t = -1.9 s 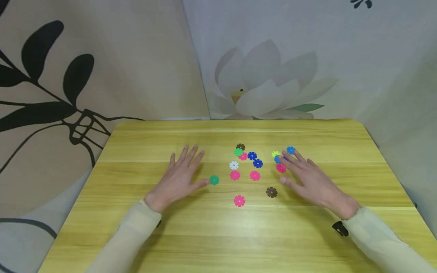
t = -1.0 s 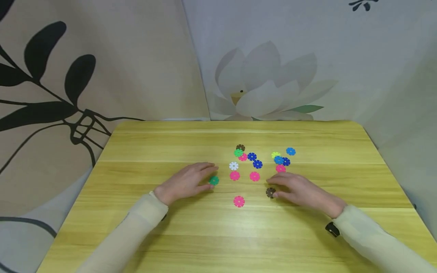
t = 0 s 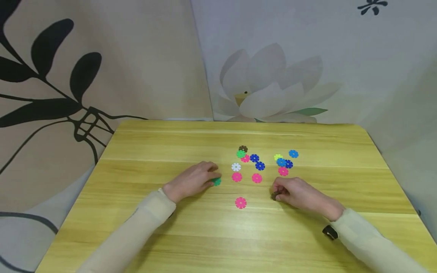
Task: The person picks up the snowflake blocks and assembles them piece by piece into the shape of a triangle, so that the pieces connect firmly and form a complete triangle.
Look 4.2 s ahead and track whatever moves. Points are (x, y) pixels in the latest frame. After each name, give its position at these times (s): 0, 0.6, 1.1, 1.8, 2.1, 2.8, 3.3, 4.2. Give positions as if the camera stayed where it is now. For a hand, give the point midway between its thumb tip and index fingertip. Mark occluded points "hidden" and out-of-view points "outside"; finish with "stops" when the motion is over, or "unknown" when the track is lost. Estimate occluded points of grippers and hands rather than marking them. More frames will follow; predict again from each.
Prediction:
teal green snowflake block: (217, 182) (216, 179) (221, 178) (233, 184) (234, 185) (238, 186) (237, 185) (222, 180)
brown snowflake block: (274, 196) (268, 185) (256, 183) (245, 184) (244, 184) (245, 185) (244, 183) (230, 181)
left hand: (211, 181) (209, 179) (216, 180) (223, 187) (223, 188) (227, 189) (227, 186) (216, 182)
right hand: (269, 196) (262, 186) (250, 183) (240, 184) (238, 184) (239, 184) (238, 182) (233, 203)

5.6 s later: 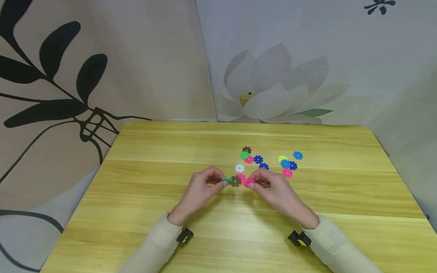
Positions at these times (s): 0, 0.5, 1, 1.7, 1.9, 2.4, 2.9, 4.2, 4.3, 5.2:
pink snowflake block: (249, 183) (249, 181) (247, 182) (247, 185) (246, 184) (246, 184) (241, 183) stops
pink snowflake block: hidden hidden hidden hidden hidden hidden (260, 180) (258, 181) (257, 182) (249, 188)
left hand: (220, 183) (222, 184) (228, 186) (229, 188) (232, 186) (231, 187) (225, 186) (227, 186) (227, 186) (232, 187)
right hand: (242, 184) (242, 183) (240, 184) (240, 187) (240, 186) (245, 184) (252, 179) (251, 181) (250, 182) (243, 186)

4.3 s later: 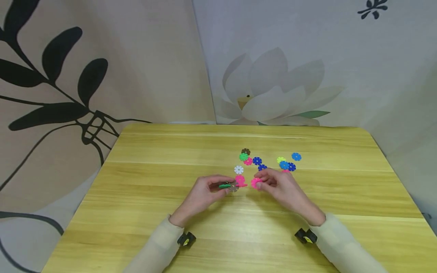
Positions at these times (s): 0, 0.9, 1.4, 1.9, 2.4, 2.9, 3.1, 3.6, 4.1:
teal green snowflake block: (225, 187) (223, 187) (223, 188) (224, 188) (225, 186) (218, 185) (217, 184) (211, 183) (207, 182)
brown snowflake block: (234, 187) (232, 187) (231, 187) (231, 186) (231, 186) (224, 185) (223, 184) (217, 182) (212, 181)
pink snowflake block: (242, 185) (240, 187) (241, 187) (243, 188) (242, 188) (235, 185) (233, 184) (229, 183) (224, 182)
pink snowflake block: (256, 183) (249, 188) (249, 188) (251, 189) (250, 188) (244, 186) (243, 185) (238, 184) (232, 183)
left hand: (226, 187) (231, 188) (232, 190) (233, 190) (235, 189) (228, 188) (227, 187) (221, 184) (217, 183)
right hand: (249, 183) (243, 187) (242, 186) (244, 187) (242, 185) (253, 178) (256, 178) (242, 178) (231, 181)

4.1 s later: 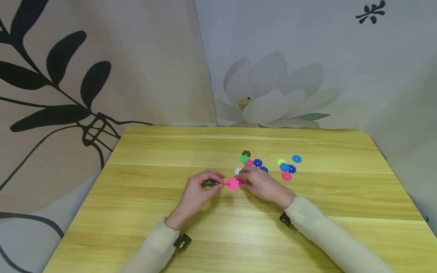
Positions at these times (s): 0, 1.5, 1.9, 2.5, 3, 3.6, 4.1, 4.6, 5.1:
teal green snowflake block: (208, 184) (214, 186) (215, 186) (217, 187) (218, 186) (224, 180) (236, 158) (239, 152) (234, 151)
brown snowflake block: (213, 183) hidden hidden hidden hidden (230, 181) (239, 165) (240, 161) (234, 159)
pink snowflake block: (225, 184) (232, 185) (233, 185) (235, 186) (236, 186) (237, 183) (243, 173) (241, 169) (235, 168)
pink snowflake block: (233, 184) (240, 185) (240, 186) (242, 187) (243, 188) (245, 187) (246, 180) (243, 178) (236, 176)
pink snowflake block: (241, 181) (256, 182) (254, 184) (252, 185) (250, 187) (252, 190) (249, 188) (244, 186) (238, 185)
left hand: (218, 185) (225, 186) (226, 186) (228, 187) (228, 187) (227, 167) (228, 175) (235, 181) (229, 183)
right hand: (231, 183) (248, 184) (248, 186) (246, 188) (245, 190) (245, 188) (245, 185) (241, 185) (257, 174)

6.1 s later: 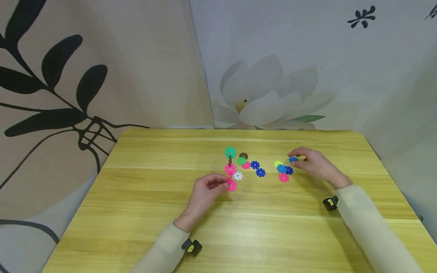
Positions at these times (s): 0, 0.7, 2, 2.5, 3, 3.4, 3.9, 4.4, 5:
teal green snowflake block: (231, 152) (231, 153) (229, 151) (230, 150) (231, 150) (235, 151) (240, 151) (236, 152) (236, 153)
brown snowflake block: (230, 161) (230, 161) (229, 159) (230, 159) (231, 159) (235, 159) stops
pink snowflake block: (231, 169) (230, 169) (230, 167) (231, 167) (232, 167) (236, 167) stops
pink snowflake block: (231, 177) (231, 178) (231, 175) (231, 175) (233, 176) (237, 176) stops
pink snowflake block: (231, 186) (231, 185) (232, 183) (233, 184) (234, 185) (238, 185) stops
light blue snowflake block: (294, 160) (294, 161) (287, 171) (280, 177) (269, 180) (264, 180) (255, 184) (251, 185) (249, 187)
left hand: (223, 183) (222, 183) (223, 182) (224, 181) (225, 182) (229, 183) stops
right hand: (284, 159) (287, 161) (281, 172) (273, 178) (263, 182) (258, 182) (249, 186) (244, 188) (243, 189)

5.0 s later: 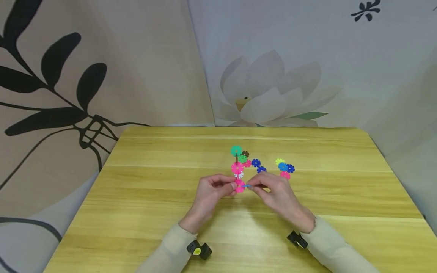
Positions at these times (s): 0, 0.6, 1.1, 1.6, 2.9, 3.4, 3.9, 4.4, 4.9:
teal green snowflake block: (236, 151) (237, 147) (237, 146) (237, 144) (233, 142) (238, 142) (236, 145) (238, 146) (239, 145)
pink snowflake block: (240, 187) (241, 183) (236, 181) (236, 179) (234, 179) (237, 178) stops
light blue snowflake block: (248, 186) (249, 183) (246, 182) (246, 180) (244, 178) (247, 178) stops
light blue snowflake block: (283, 167) (283, 167) (283, 167) (283, 167) (283, 166) (285, 166) (276, 172) (267, 177) (259, 181)
right hand: (243, 188) (244, 185) (251, 180) (270, 169) (276, 166) (278, 166) (271, 171) (262, 178) (254, 181)

